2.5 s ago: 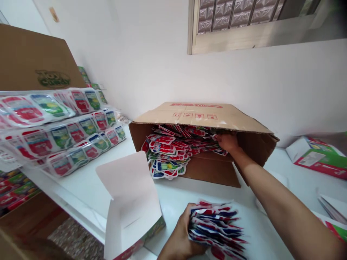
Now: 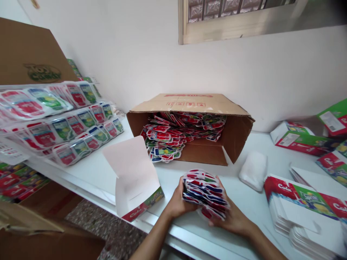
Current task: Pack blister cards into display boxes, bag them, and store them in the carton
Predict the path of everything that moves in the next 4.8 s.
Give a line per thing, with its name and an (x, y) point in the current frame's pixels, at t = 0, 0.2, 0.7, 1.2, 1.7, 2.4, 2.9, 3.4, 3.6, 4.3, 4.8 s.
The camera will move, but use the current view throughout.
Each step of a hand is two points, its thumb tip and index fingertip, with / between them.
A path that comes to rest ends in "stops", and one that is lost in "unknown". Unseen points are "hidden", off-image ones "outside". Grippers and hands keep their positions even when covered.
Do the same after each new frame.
stack of red and green blister cards: (205, 194) (204, 190) (183, 175) (138, 181) (137, 178) (132, 185) (161, 193) (166, 204) (172, 203) (173, 208) (174, 205)
Cola and Sprite display box: (138, 188) (138, 188) (138, 188) (138, 188) (138, 188) (131, 192) (158, 206) (160, 219) (166, 220) (174, 225) (175, 224)
left hand: (201, 208)/(192, 176) (202, 210)/(192, 176) (178, 180)/(172, 168) (129, 174)/(131, 179) (129, 177)/(121, 174) (111, 177)/(106, 175) (114, 206)/(125, 193) (133, 212)/(144, 199) (137, 225)/(144, 210) (134, 231)/(147, 217) (150, 215)/(153, 206)
right hand: (211, 223)/(217, 177) (208, 207)/(211, 174) (183, 179)/(176, 166) (135, 178)/(136, 177) (133, 179)/(139, 170) (126, 179)/(132, 169) (161, 203)/(144, 194) (169, 216)/(152, 201) (171, 202)/(171, 177) (176, 235)/(157, 211) (164, 235)/(157, 220)

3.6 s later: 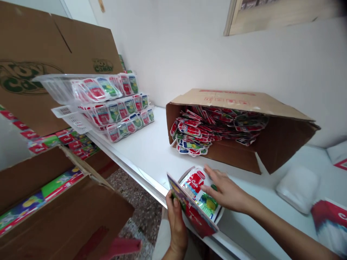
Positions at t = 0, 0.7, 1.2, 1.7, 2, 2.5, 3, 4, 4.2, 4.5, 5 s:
stack of red and green blister cards: (200, 192) (202, 197) (202, 195) (205, 197) (210, 200) (210, 201) (215, 207) (211, 207) (213, 207) (212, 207) (209, 202)
Cola and Sprite display box: (196, 205) (204, 212) (205, 211) (208, 214) (212, 212) stops
left hand: (174, 200)/(175, 190) (171, 204)/(178, 197) (184, 196)/(184, 190) (188, 200)/(187, 190) (181, 191)/(183, 184) (201, 197)/(194, 188) (227, 181)/(224, 180) (228, 179)/(223, 180) (226, 180)/(223, 180) (228, 184)/(229, 182) (190, 175)/(189, 168)
right hand: (204, 191)/(202, 168) (209, 220)/(190, 194) (198, 216)/(189, 202) (198, 217)/(187, 196) (233, 180)/(230, 176) (219, 195)/(222, 193) (230, 199)/(226, 190) (229, 208)/(229, 192) (230, 196)/(228, 190) (227, 196)/(228, 188) (228, 202)/(221, 191)

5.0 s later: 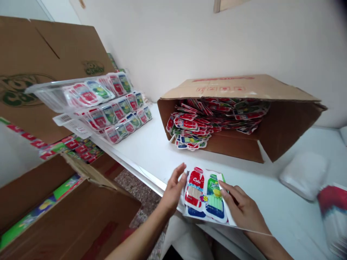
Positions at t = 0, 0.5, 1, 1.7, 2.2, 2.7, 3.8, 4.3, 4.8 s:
left hand: (184, 171)/(184, 164) (190, 185)/(188, 171) (192, 181)/(188, 173) (183, 224)/(196, 186) (197, 193)/(188, 169) (195, 179)/(190, 173) (197, 181)/(191, 173) (196, 169)/(200, 171) (198, 169)/(200, 173)
right hand: (224, 194)/(219, 183) (202, 209)/(189, 187) (205, 209)/(197, 193) (242, 233)/(224, 197) (230, 203)/(226, 185) (200, 182)/(194, 168) (202, 176)/(197, 175) (221, 177)/(216, 172) (217, 172)/(217, 172)

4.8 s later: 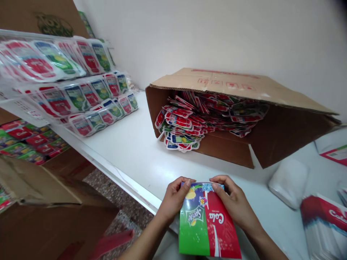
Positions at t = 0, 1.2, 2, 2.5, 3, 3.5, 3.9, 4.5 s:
Cola and Sprite display box: (208, 220) (208, 221) (209, 222) (209, 222) (213, 239) (236, 212) (247, 210) (248, 209)
clear plastic bag: hidden hidden hidden hidden hidden hidden (299, 178) (324, 169)
left hand: (193, 181)/(194, 185) (195, 185)/(193, 183) (202, 183)/(199, 182) (202, 183)/(199, 186) (196, 203)/(189, 177) (220, 208)/(203, 168) (227, 194)/(214, 165) (230, 196)/(217, 168)
right hand: (214, 184)/(212, 183) (214, 184)/(210, 188) (214, 185)/(209, 182) (212, 182)/(207, 177) (246, 217)/(235, 192) (240, 247)/(244, 219) (293, 175)/(295, 172) outside

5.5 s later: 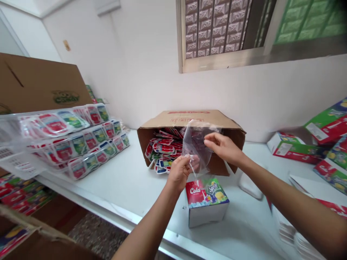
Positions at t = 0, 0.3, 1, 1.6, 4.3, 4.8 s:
clear plastic bag: (197, 146) (201, 145) (200, 153) (196, 150) (205, 210) (207, 200)
left hand: (192, 156)/(189, 160) (188, 155)/(188, 156) (184, 151)/(186, 149) (179, 151)/(183, 148) (199, 208)/(186, 184) (202, 214)/(180, 177)
right hand: (205, 143)/(204, 141) (202, 171)/(201, 157) (209, 151)/(208, 153) (216, 151)/(218, 152) (220, 205)/(217, 175) (220, 209)/(217, 172)

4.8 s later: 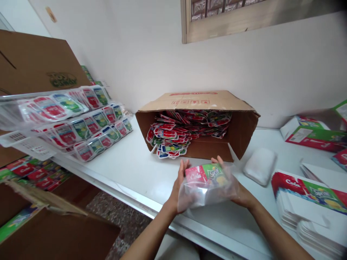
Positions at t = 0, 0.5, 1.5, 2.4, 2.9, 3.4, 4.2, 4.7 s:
Cola and Sprite display box: (206, 183) (205, 183) (202, 181) (199, 182) (198, 184) (198, 184) (199, 190) (199, 190)
clear plastic bag: (207, 188) (203, 184) (202, 190) (200, 193) (199, 195) stops
thin adhesive backing strip: hidden hidden hidden hidden hidden hidden (172, 235) outside
left hand: (201, 201)/(180, 163) (197, 191)/(189, 172) (194, 194)/(183, 176) (194, 196)/(188, 178) (190, 197)/(180, 178) (183, 205)/(177, 193) (172, 227)/(182, 239) (173, 219)/(179, 226)
right hand: (221, 197)/(220, 160) (212, 188)/(207, 174) (220, 198)/(217, 187) (218, 202)/(215, 202) (218, 206)/(220, 215) (218, 206)/(224, 213) (177, 241)/(175, 242) outside

